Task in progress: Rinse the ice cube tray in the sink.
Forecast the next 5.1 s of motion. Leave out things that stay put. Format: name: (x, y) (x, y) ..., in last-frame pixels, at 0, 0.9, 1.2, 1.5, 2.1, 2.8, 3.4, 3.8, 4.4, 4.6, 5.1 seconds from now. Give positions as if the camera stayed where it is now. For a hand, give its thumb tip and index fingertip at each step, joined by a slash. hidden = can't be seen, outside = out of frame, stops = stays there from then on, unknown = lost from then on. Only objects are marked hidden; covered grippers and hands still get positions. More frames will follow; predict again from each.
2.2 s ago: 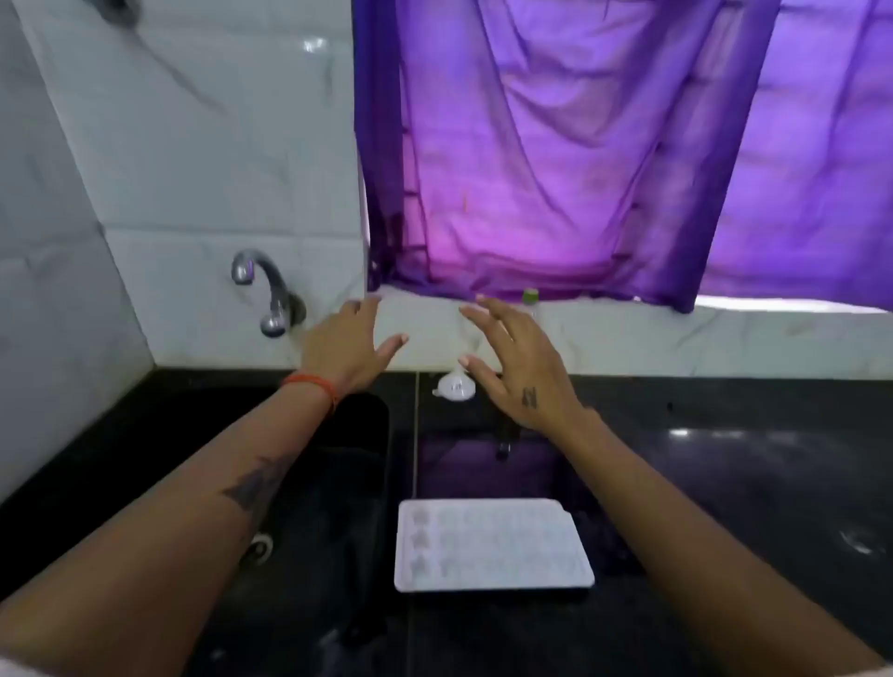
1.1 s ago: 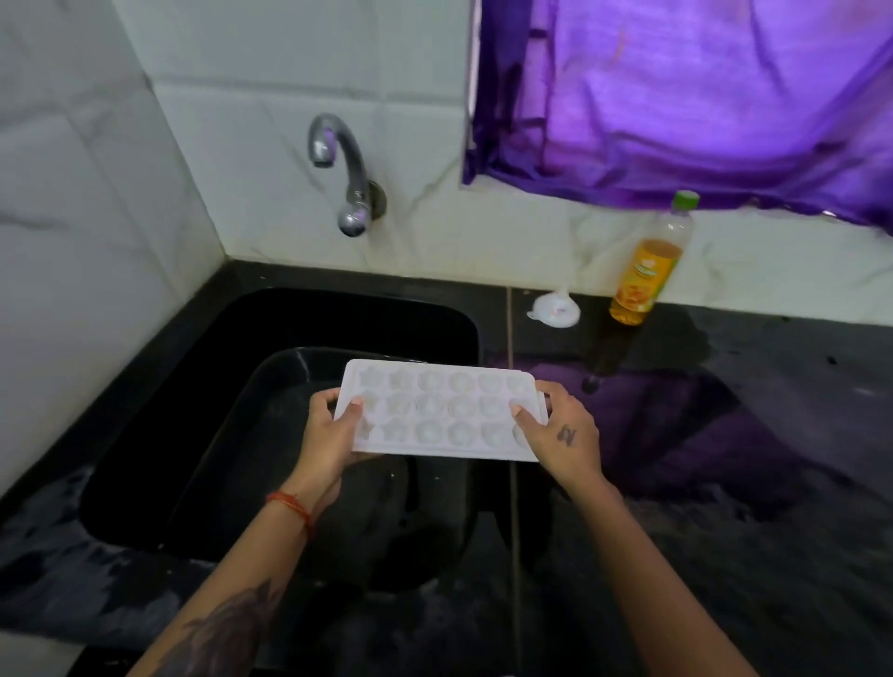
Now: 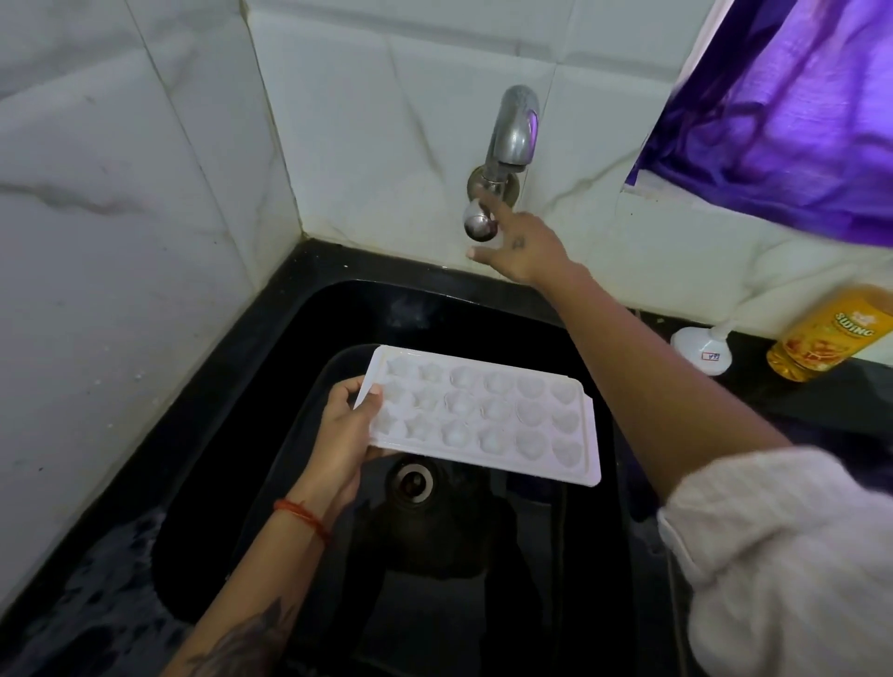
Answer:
white ice cube tray: (479, 415) (511, 390) (524, 389) (539, 383) (416, 355) (577, 323) (428, 321) (411, 314) (567, 380) (546, 368) (412, 345)
left hand: (376, 383)/(375, 378) (367, 338)/(415, 363) (420, 373)/(416, 347) (438, 378)/(448, 339) (340, 399)/(353, 390) (464, 333)/(471, 316) (329, 313)/(318, 288) (282, 310)/(319, 324) (462, 345)/(480, 317) (435, 341)/(444, 309) (307, 349)/(312, 330)
right hand: (470, 251)/(480, 194) (584, 396)/(580, 363) (617, 436)/(602, 378) (624, 402)/(627, 371) (471, 309)/(483, 268) (652, 310)/(671, 272) (507, 336)/(524, 309) (495, 319)/(518, 280) (672, 400)/(665, 378) (631, 386)/(647, 354) (497, 326)/(514, 290)

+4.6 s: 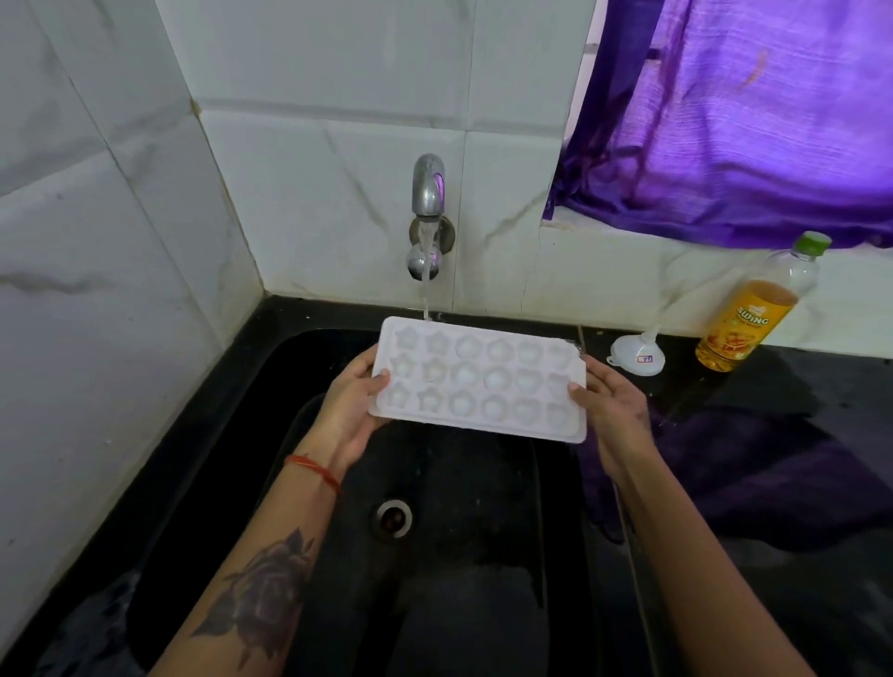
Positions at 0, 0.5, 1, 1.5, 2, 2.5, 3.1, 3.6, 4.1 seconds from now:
white ice cube tray: (480, 380) (366, 376) (428, 359) (472, 356) (437, 344) (452, 356) (329, 337) (457, 342) (460, 393)
left hand: (390, 372)/(396, 343) (273, 395)/(277, 377) (338, 385)/(343, 358) (399, 360)/(387, 315) (374, 401)/(365, 367) (365, 342)/(370, 319) (229, 361)/(238, 342) (374, 385)/(368, 361) (394, 426)/(378, 409)
right hand: (569, 390)/(581, 361) (444, 352)/(456, 318) (505, 334)/(515, 306) (554, 374)/(568, 348) (491, 306)/(507, 273) (533, 382)/(544, 357) (418, 335)/(433, 298) (524, 317)/(539, 290) (538, 376)/(541, 345)

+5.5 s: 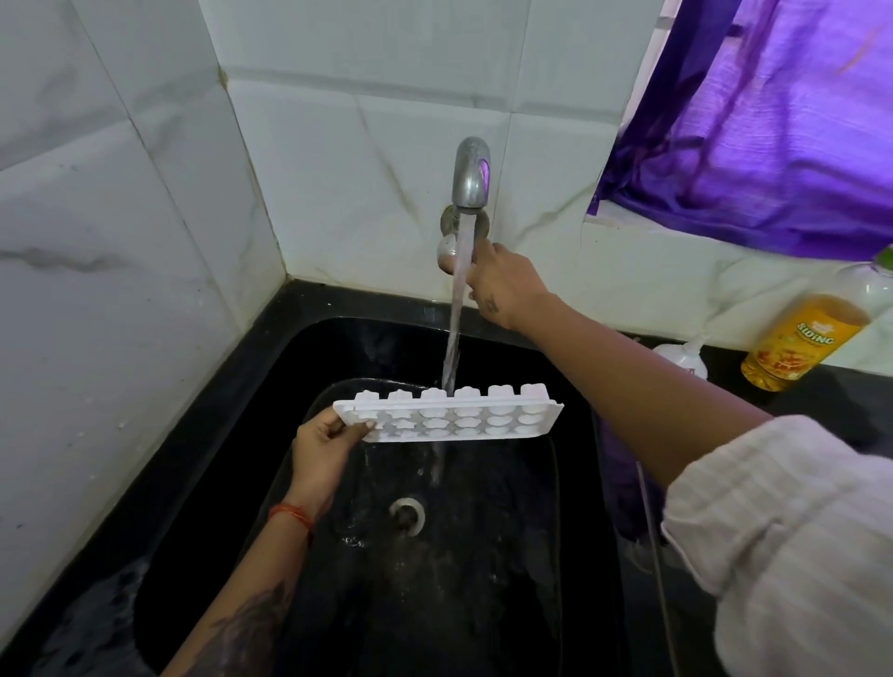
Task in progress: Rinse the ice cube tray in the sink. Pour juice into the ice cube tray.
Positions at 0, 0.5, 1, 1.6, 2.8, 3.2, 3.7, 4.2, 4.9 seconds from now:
white ice cube tray: (449, 415) (445, 423) (442, 413) (443, 436) (488, 486) (763, 557) (853, 643) stops
orange juice bottle: (818, 331) (818, 331) (818, 331) (818, 331) (818, 331) (818, 331) (818, 331) (818, 331) outside
green bottle cap: (885, 258) (885, 258) (885, 258) (885, 258) (885, 258) (885, 258) (885, 258) (885, 258) outside
left hand: (372, 422)/(370, 407) (366, 428)/(364, 414) (365, 425)/(362, 408) (366, 436)/(364, 418) (390, 454)/(383, 449) (631, 531)/(607, 494) (720, 591)/(676, 543) (801, 498)/(763, 431) (836, 475)/(795, 415)

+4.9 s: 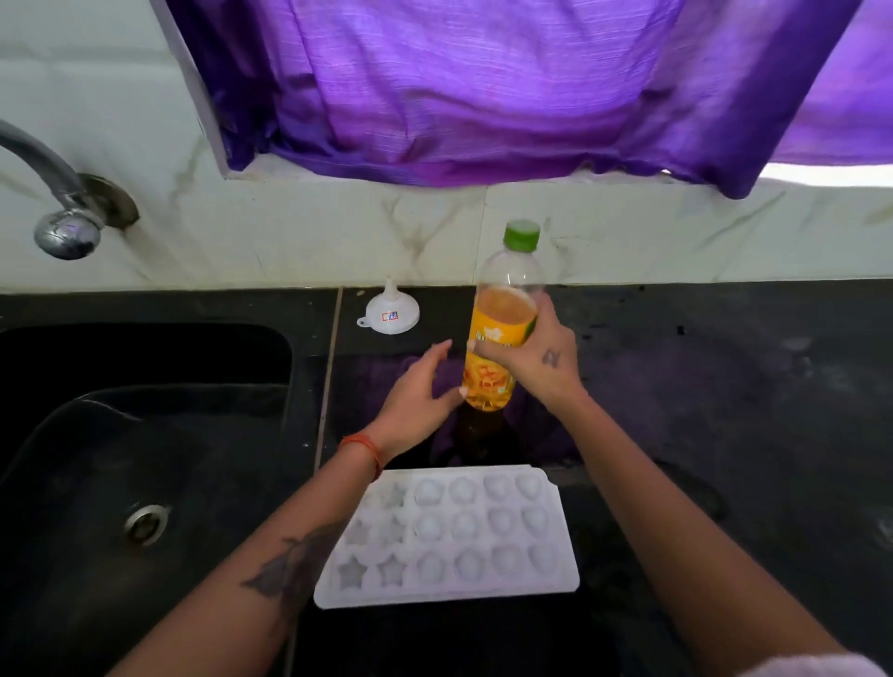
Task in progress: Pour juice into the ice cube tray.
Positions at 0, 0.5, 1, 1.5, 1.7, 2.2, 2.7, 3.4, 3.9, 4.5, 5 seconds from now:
orange juice bottle: (501, 328) (517, 391) (517, 388) stops
green bottle cap: (522, 235) (540, 317) (536, 312) (527, 307) (524, 305) (533, 311) (538, 313) (540, 320) (541, 313) (599, 390) (585, 406)
left hand: (468, 386)/(448, 338) (524, 407)/(509, 340) (554, 391)/(508, 337) (546, 392)/(507, 333) (544, 393)/(505, 334) (548, 399)/(506, 329) (547, 401)/(505, 333) (547, 401)/(507, 333) (546, 401)/(507, 329) (540, 410)/(508, 337) (421, 359)/(427, 326)
right hand: (470, 342)/(513, 304) (562, 363)/(558, 317) (503, 300)/(527, 298) (497, 292)/(526, 290) (510, 303)/(500, 282) (509, 316)/(511, 280) (510, 312)/(518, 278) (534, 327)/(499, 317) (513, 328)/(492, 281) (574, 405)/(586, 379) (493, 437)/(528, 341)

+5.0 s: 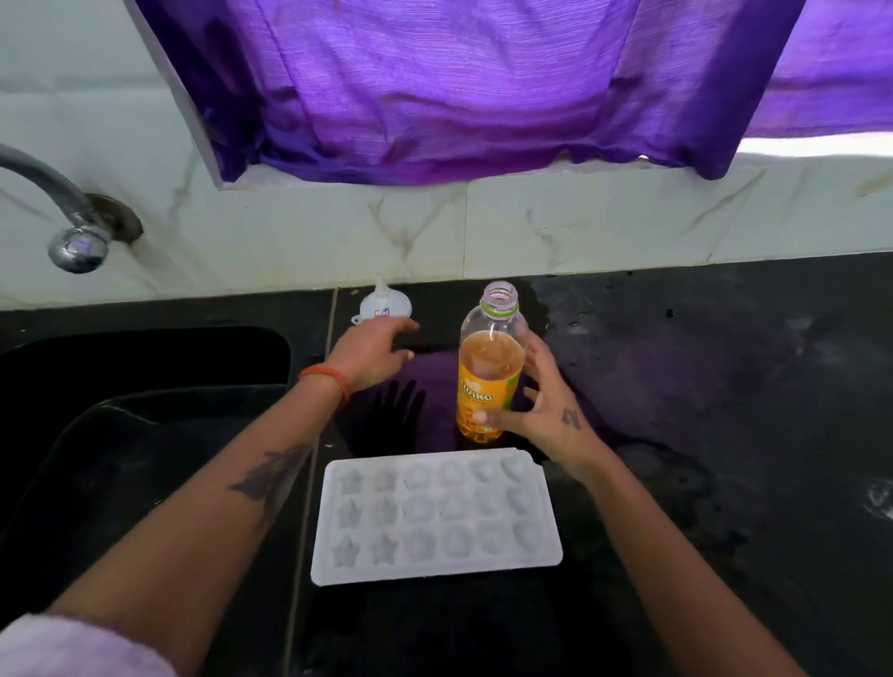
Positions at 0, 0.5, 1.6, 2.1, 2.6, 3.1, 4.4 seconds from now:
orange juice bottle: (490, 371) (487, 359) (471, 454) (478, 474) (473, 464) (468, 453) (467, 455)
green bottle cap: (560, 387) (542, 404) hidden hidden hidden hidden hidden
small white funnel: (385, 303) (398, 311) (330, 436) (321, 439) (331, 449) (336, 455) (335, 448)
left hand: (409, 352)/(415, 320) (382, 294)/(385, 293) (354, 477)/(333, 402) (336, 473)/(302, 399) (332, 497)/(327, 418) (325, 505)/(337, 421) (310, 489)/(327, 417)
right hand: (473, 421)/(505, 328) (447, 384)/(501, 316) (445, 493)/(447, 397) (459, 517)/(461, 418) (466, 503)/(459, 413) (460, 484)/(445, 405) (451, 494)/(444, 405)

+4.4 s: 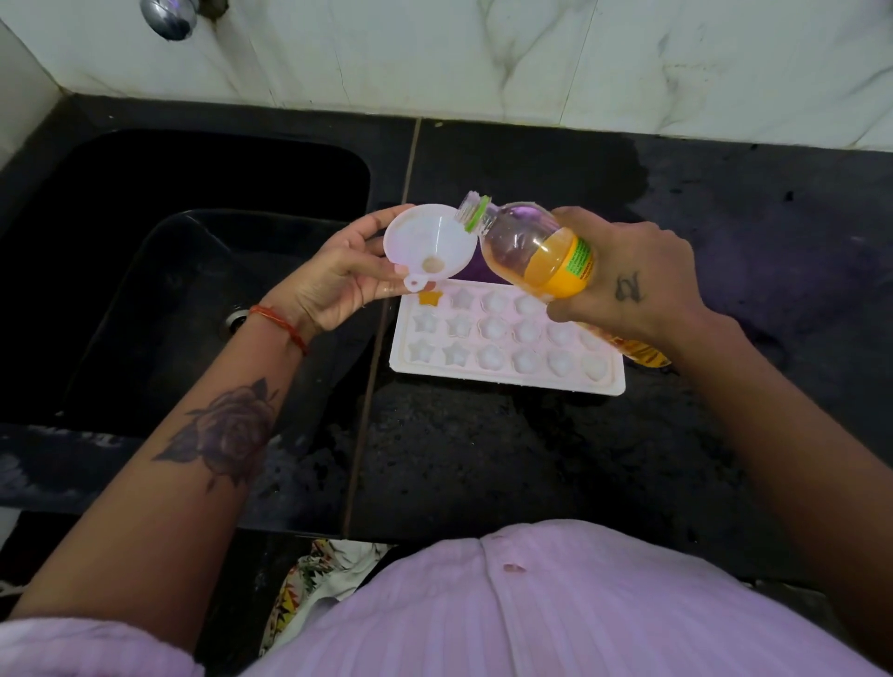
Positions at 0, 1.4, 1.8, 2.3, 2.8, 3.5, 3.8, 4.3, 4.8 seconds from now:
orange juice bottle: (562, 269) (588, 284) (613, 289) (621, 294) (622, 292) (656, 297) (666, 301) (665, 299) (681, 306)
small white funnel: (430, 244) (459, 253) (485, 251) (499, 263) (498, 262) (531, 257) (538, 265) (537, 267) (551, 261)
left hand: (404, 277)/(422, 218) (431, 270)/(453, 233) (452, 270)/(481, 232) (467, 278)/(496, 242) (466, 279)/(494, 239) (496, 271)/(521, 231) (502, 278)/(529, 238) (503, 277)/(529, 240) (513, 273)/(541, 236)
right hand: (539, 304)/(547, 216) (570, 315)/(577, 228) (588, 323)/(606, 234) (612, 325)/(614, 237) (610, 319)/(613, 233) (630, 328)/(649, 242) (651, 329)/(662, 243) (652, 326)/(660, 239) (648, 341)/(672, 250)

